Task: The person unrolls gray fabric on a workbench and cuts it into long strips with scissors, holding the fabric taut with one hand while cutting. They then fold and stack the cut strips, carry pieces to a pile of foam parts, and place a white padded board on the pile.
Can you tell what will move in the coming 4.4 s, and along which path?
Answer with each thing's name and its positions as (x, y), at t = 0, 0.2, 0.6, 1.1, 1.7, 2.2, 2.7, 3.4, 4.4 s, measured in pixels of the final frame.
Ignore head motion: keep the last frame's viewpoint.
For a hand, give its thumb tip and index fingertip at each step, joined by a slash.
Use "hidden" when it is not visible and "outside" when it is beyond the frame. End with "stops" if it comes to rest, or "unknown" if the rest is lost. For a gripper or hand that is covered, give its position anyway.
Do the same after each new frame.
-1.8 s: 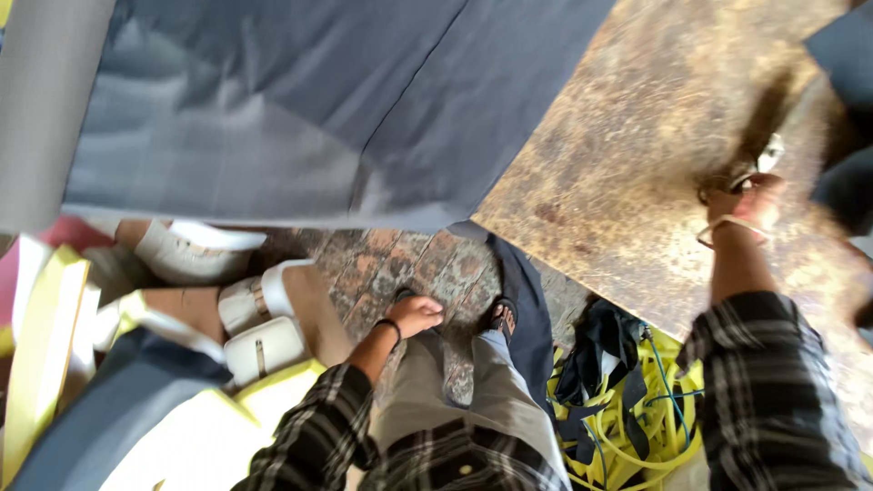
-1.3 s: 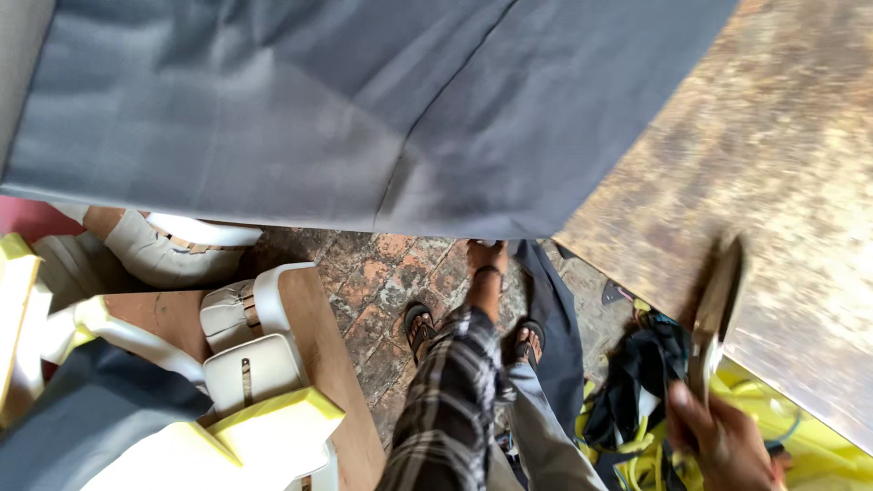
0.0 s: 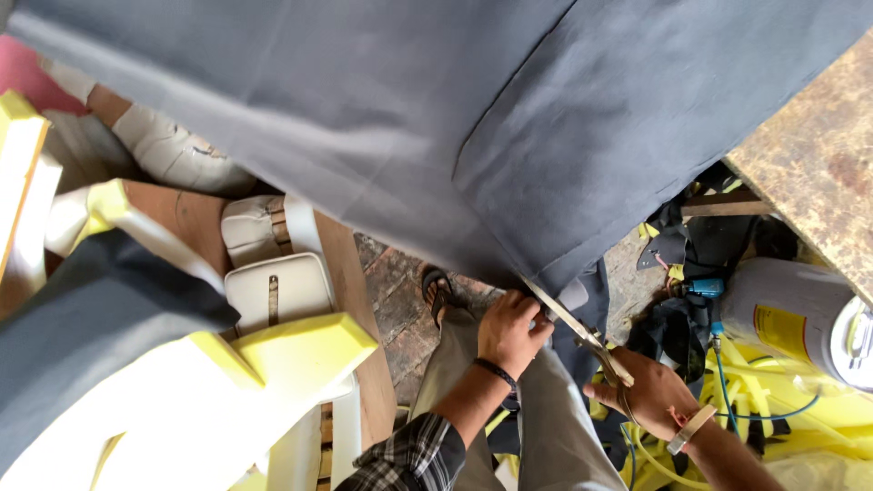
large metal scissors: (584, 334) (579, 325) (568, 304) (525, 260) (481, 226) (569, 307) (552, 298) (718, 218) (658, 259)
gray fabric roll with unrolled sheet: (314, 102) (314, 112) (328, 128) (292, 115) (264, 60) outside outside outside outside
left hand: (546, 317)/(535, 320) (542, 315)/(533, 314) (542, 315)/(536, 309) (529, 321)/(525, 306) (515, 326)/(506, 319) (469, 328)/(463, 326) (388, 304)/(409, 282) (406, 299)/(425, 305) (397, 307)/(412, 316)
right hand: (586, 386)/(605, 368) (585, 382)/(614, 372) (576, 354)/(602, 350) (537, 316)/(556, 303) (481, 277)/(507, 269) (543, 350)/(566, 351) (515, 299)/(527, 303) (606, 195)/(622, 208) (563, 262)/(569, 274)

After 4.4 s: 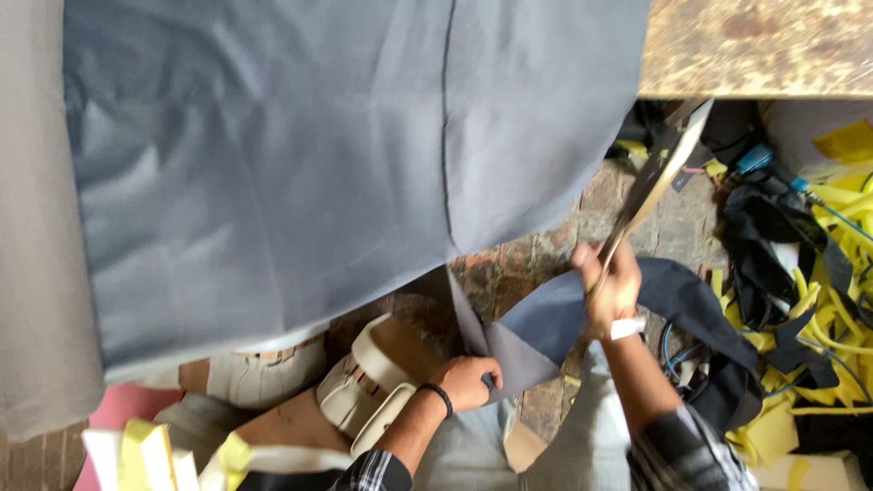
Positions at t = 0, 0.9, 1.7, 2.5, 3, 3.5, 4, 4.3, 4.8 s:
large metal scissors: (644, 195) (469, 295) (465, 298) (466, 249) (459, 214) (450, 150) (467, 126) (480, 124) (488, 67)
gray fabric roll with unrolled sheet: (259, 164) (271, 199) (276, 191) (271, 178) (274, 132) (268, 90) (332, 44) stops
left hand: (479, 387)/(497, 385) (444, 396)/(453, 390) (464, 288)/(461, 283) (437, 319)/(449, 313) (433, 335)/(444, 335) (445, 337)/(441, 333) (397, 80)/(400, 44) (437, 112)/outside (448, 103)/(437, 2)
right hand: (577, 253)/(590, 258) (448, 341)/(456, 351) (439, 352)/(452, 341) (434, 297)/(445, 304) (433, 250)/(442, 268) (418, 184)/(431, 211) (433, 169)/(444, 199) (442, 163)/(453, 193) (449, 96)/(459, 139)

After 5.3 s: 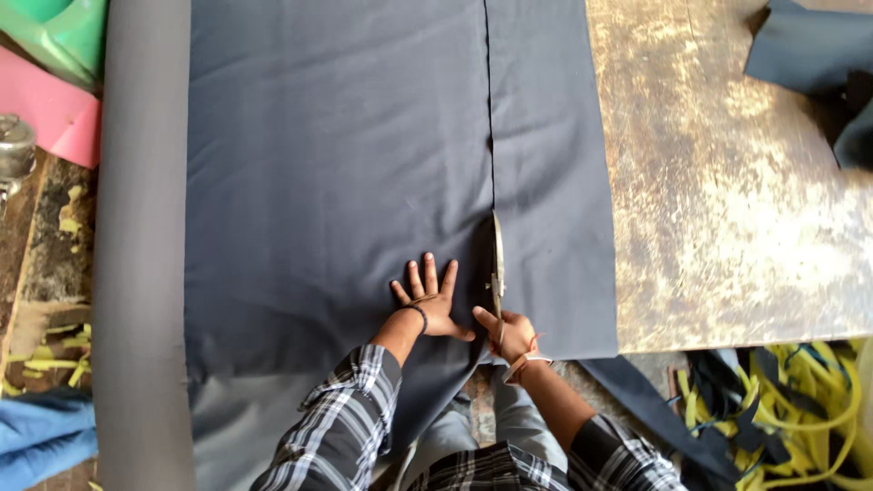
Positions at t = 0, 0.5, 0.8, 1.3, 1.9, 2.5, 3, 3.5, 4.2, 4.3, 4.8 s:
large metal scissors: (496, 280) (495, 227) (493, 197) (491, 171) (488, 124) (485, 79) (481, 36) (478, 9) outside outside outside
left hand: (472, 342)/(449, 261) (467, 339)/(444, 262) (468, 319)/(449, 239) (471, 283)/(467, 199) (486, 248)/(479, 169) (494, 218)/(488, 148) (497, 209)/(484, 134) (505, 190)/(490, 128) (506, 131)/(484, 84) stops
right hand: (476, 305)/(482, 323) (471, 261)/(481, 282) (475, 235)/(488, 257) (478, 206)/(485, 227) (478, 164)/(488, 189) (471, 124)/(480, 149) (468, 85)/(483, 107) (467, 57)/(481, 82) (462, 15)/(476, 40) (461, 14)/(475, 35) outside/(473, 13)

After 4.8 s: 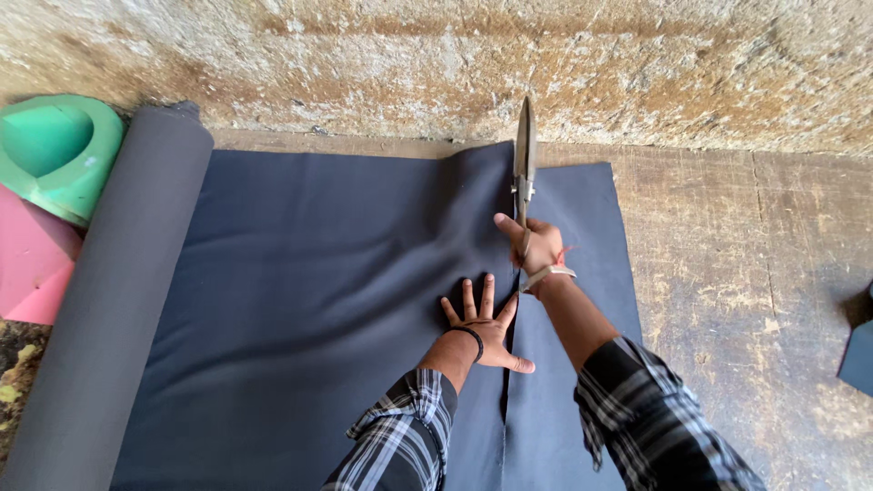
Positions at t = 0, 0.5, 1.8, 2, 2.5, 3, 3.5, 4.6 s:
large metal scissors: (524, 184) outside outside outside outside outside outside hidden
gray fabric roll with unrolled sheet: (321, 314) (321, 314) (321, 314) (321, 314) (321, 314) (321, 314) (321, 314) (272, 297)
long gray fabric strip: hidden hidden outside outside outside outside (297, 485) (419, 332)
left hand: (530, 377)/(514, 294) (524, 433)/(515, 366) outside outside outside outside outside (403, 224)/(396, 189)
right hand: (500, 215)/(513, 239) outside outside outside outside (530, 438)/(515, 424) (417, 265)/(407, 213) (496, 203)/(531, 183)

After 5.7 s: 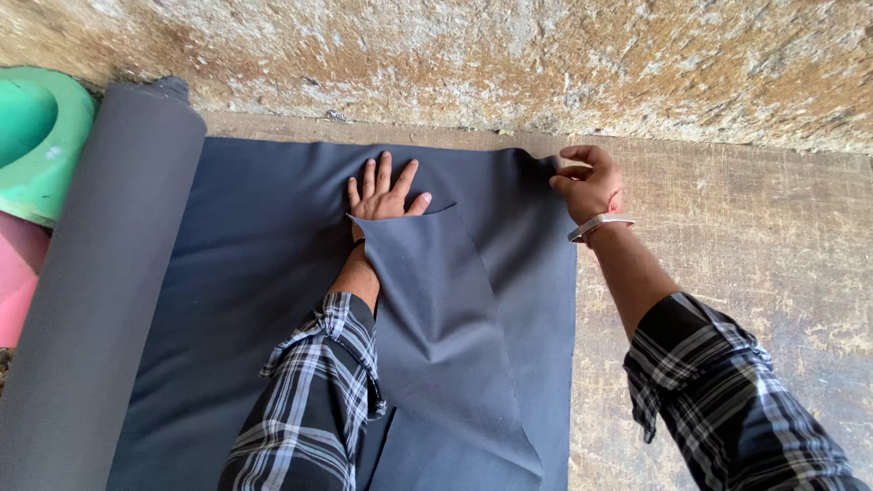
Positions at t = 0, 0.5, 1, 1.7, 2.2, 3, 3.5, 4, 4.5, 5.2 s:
gray fabric roll with unrolled sheet: (273, 286) (277, 285) (294, 322) stops
long gray fabric strip: (450, 348) (450, 348) (450, 361) (493, 342) (497, 335) (483, 386) (485, 404) (496, 373) (498, 357) (498, 345)
left hand: (426, 198)/(413, 160) (427, 199)/(414, 161) (411, 202)/(413, 186) (437, 188)/(424, 193) (465, 158)/(446, 147) (426, 448)/(423, 429) (426, 471)/(405, 437) (538, 325)/(543, 282) (476, 230)/(450, 194) (455, 189)/(444, 179)
right hand: (557, 182)/(565, 158) (559, 191)/(565, 188) (463, 285)/(481, 270) (560, 221)/(575, 225) (554, 222)/(588, 212) (517, 465)/(549, 412) (535, 473)/(544, 446) (544, 337)/(550, 318) (551, 278)/(567, 259) (554, 210)/(580, 190)

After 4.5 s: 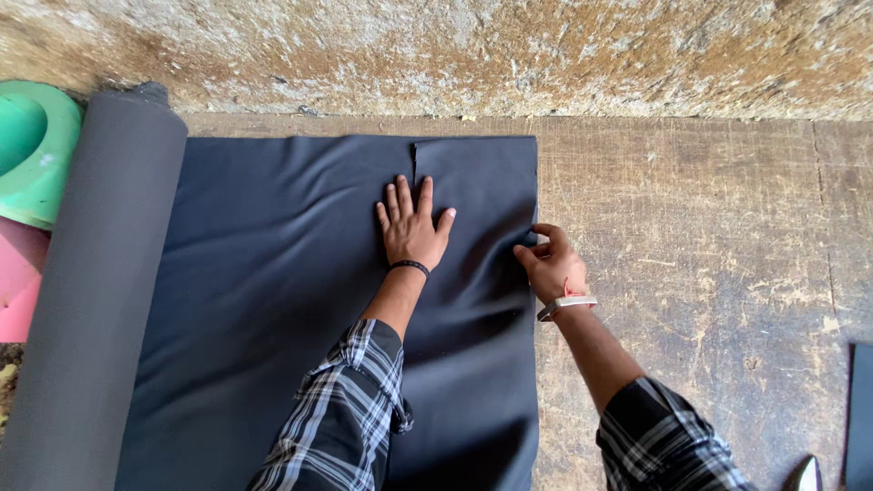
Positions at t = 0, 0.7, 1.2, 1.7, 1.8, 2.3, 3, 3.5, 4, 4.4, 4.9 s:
long gray fabric strip: (475, 327) (476, 317) (471, 335) (460, 376) (463, 378) (458, 412) (439, 490) (454, 433) outside (445, 477) (440, 468)
left hand: (450, 209)/(423, 176) (430, 172)/(419, 163) (417, 249)/(398, 220) outside/(365, 473) outside/(361, 488) outside outside outside outside outside outside
right hand: (520, 250)/(535, 232) (523, 186)/(546, 166) (520, 269)/(559, 248) (510, 461)/(533, 426) (515, 447)/(534, 416) outside/(513, 475) outside outside outside outside outside

